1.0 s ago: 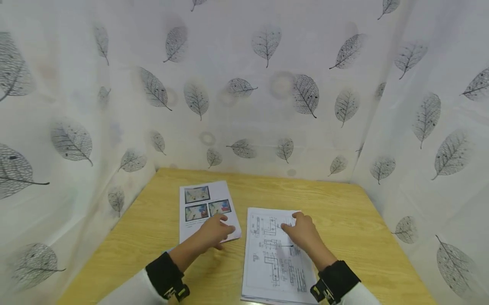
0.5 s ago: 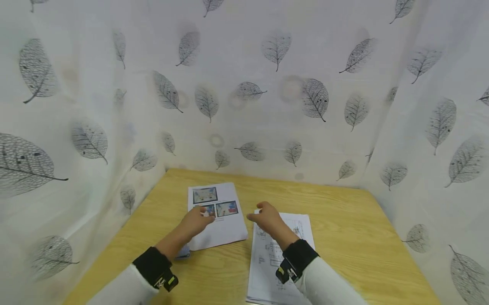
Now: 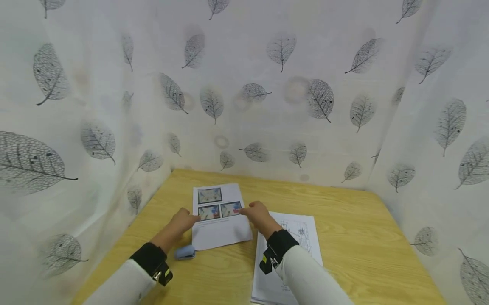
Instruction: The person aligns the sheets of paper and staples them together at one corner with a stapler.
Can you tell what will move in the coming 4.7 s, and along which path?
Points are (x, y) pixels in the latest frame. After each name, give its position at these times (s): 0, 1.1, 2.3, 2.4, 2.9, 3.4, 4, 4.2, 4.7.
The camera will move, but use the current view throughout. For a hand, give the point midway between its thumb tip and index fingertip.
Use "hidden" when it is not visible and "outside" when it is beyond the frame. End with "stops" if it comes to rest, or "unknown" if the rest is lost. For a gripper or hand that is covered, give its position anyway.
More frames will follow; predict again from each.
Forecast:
white sheets with three colour photos: (220, 214) (221, 215) (263, 217) (267, 220) (286, 240) (292, 251) (290, 255) stops
left hand: (192, 217) (199, 225) (237, 214) (239, 211) (254, 223) (261, 236) stops
right hand: (245, 209) (242, 217) (288, 213) (293, 214) (314, 234) (319, 243) (319, 250) (319, 252) (320, 248)

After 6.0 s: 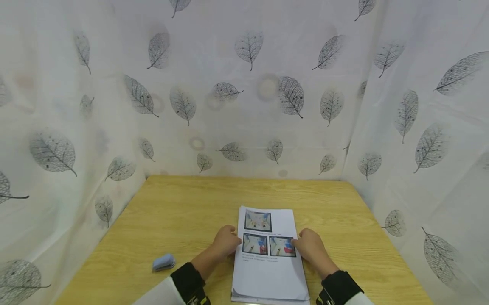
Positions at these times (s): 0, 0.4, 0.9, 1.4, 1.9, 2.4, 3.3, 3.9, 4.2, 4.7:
white sheets with three colour photos: (269, 251) (268, 251) (263, 252) (260, 240) (264, 216) (265, 204) (267, 201) (263, 211) (263, 211) (265, 201)
left hand: (237, 236) (240, 236) (238, 235) (235, 224) (233, 202) (231, 198) (238, 197) (237, 211) (237, 209) (239, 199)
right hand: (298, 242) (297, 243) (291, 245) (292, 232) (293, 209) (295, 201) (293, 203) (289, 214) (288, 215) (290, 206)

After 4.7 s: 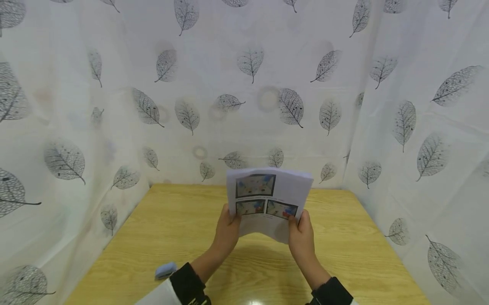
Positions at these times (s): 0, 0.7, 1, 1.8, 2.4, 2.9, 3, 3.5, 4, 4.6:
white sheets with three colour photos: (267, 208) (266, 212) (268, 206) (264, 217) (267, 233) (266, 245) stops
left hand: (241, 205) (241, 214) (241, 209) (237, 224) (235, 240) (235, 253) (235, 254) (235, 254) (236, 255) (222, 250)
right hand: (292, 212) (290, 219) (292, 212) (291, 224) (295, 239) (295, 248) (293, 244) (253, 274) (252, 277) (251, 278)

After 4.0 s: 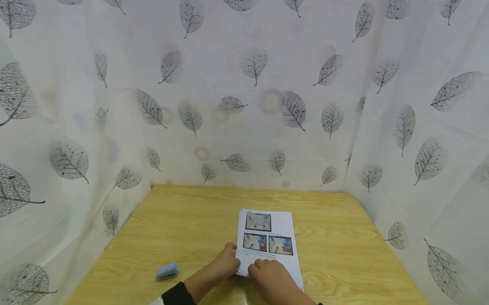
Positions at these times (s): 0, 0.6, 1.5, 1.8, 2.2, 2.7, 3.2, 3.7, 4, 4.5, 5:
small light blue stapler: (167, 272) (167, 272) (190, 270) (197, 269) (225, 270) (227, 269) (228, 269) (230, 271) (232, 276) (233, 276) hidden
left hand: (237, 256) (224, 251) (181, 267) (203, 265) (229, 272) (231, 273) (232, 272) (234, 275) (236, 278) (236, 279) (249, 271)
right hand: (253, 278) (253, 280) (249, 281) (243, 278) (242, 282) (241, 286) (239, 285) (241, 284) (245, 282) stops

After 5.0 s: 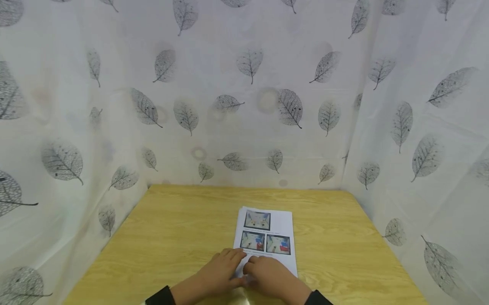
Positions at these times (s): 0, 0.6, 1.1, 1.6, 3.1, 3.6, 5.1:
left hand: (246, 270) (259, 265) (266, 271) (266, 272) (268, 267) (258, 256) (224, 241)
right hand: (245, 281) (253, 281) (281, 247) (285, 255) stops

